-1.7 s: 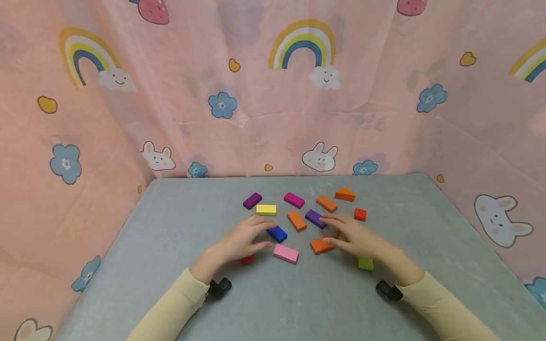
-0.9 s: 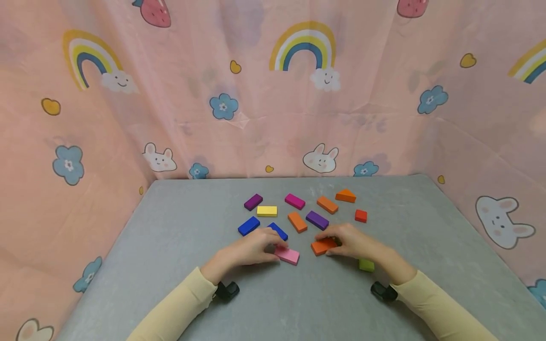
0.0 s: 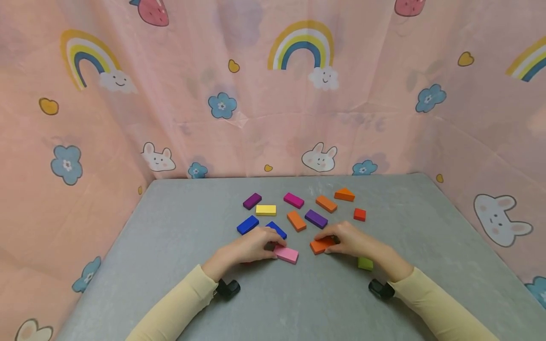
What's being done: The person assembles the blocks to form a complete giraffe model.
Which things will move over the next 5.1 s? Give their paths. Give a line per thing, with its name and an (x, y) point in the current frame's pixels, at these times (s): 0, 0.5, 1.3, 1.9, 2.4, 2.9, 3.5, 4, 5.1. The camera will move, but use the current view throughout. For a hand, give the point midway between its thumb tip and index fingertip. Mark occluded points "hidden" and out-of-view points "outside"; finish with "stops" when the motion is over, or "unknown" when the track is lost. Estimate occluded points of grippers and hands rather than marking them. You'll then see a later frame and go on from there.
light pink rectangular block: (285, 256) (285, 257) (282, 268) stops
red-orange rectangular block: (322, 245) (322, 245) (322, 245) (322, 245) (322, 245) (322, 245) (322, 245) (308, 240) (279, 251)

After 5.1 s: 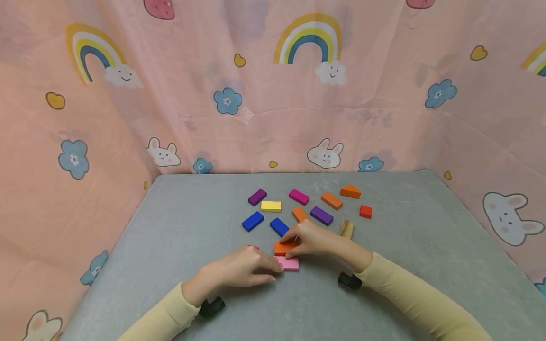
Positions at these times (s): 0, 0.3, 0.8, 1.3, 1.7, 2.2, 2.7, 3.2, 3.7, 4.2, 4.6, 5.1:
natural wood rectangular block: (346, 229) (346, 229) (346, 229) (346, 229) (346, 229) (346, 229) (346, 229) (347, 232) (347, 233) (348, 232) (343, 232) (325, 245)
left hand: (286, 275) (286, 275) (286, 275) (286, 274) (289, 263) (291, 263) unknown
right hand: (290, 249) (289, 250) (289, 249) (289, 249) (306, 236) (342, 222) (356, 220) (355, 224) (354, 224) (355, 225) (356, 230) (341, 245)

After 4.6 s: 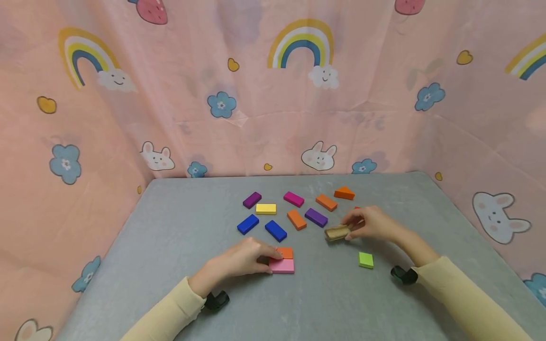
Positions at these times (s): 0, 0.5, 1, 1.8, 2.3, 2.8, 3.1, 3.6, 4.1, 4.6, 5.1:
natural wood rectangular block: (337, 233) (319, 246) (311, 258) (305, 266) stops
right hand: (350, 231) (335, 246) (328, 258) (322, 265) (321, 266) (321, 266) (321, 266) (319, 254) (293, 228) (284, 230) (284, 232)

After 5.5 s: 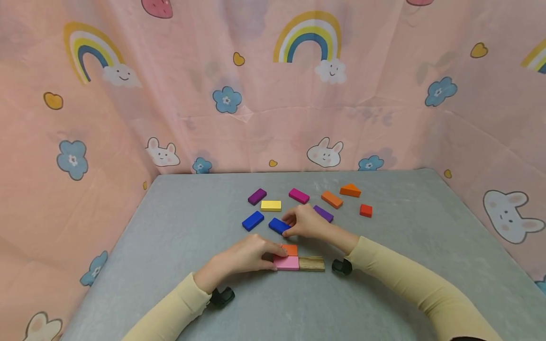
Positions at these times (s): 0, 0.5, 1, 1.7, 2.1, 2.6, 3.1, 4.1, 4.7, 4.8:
blue rectangular block: (279, 226) (295, 226) (313, 235) (313, 248) stops
right hand: (290, 228) (306, 226) (324, 234) (324, 246) stops

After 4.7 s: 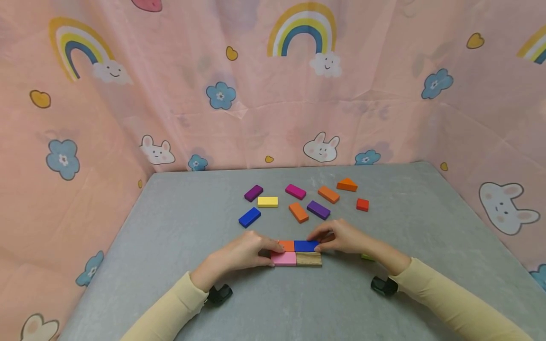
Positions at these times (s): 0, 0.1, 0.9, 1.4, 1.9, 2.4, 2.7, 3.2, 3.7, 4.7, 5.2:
orange rectangular block: (299, 212) (299, 212) (299, 212) (298, 213) (298, 212) (299, 212) (314, 220) (327, 256) (322, 273) (321, 280) (321, 280)
right hand: (318, 243) (318, 243) (307, 210) (304, 211) (304, 212) (305, 210) (320, 219) (332, 256) (326, 270) (329, 277) (333, 278)

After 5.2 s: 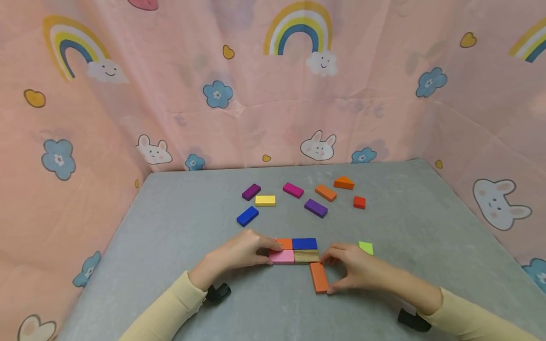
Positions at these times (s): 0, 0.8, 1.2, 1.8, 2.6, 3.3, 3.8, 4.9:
blue rectangular block: (247, 216) (247, 216) (247, 216) (247, 216) (247, 216) (248, 217) (248, 217) (259, 242)
right hand: (331, 275) (328, 274) (329, 270) (315, 254) (317, 256) unknown

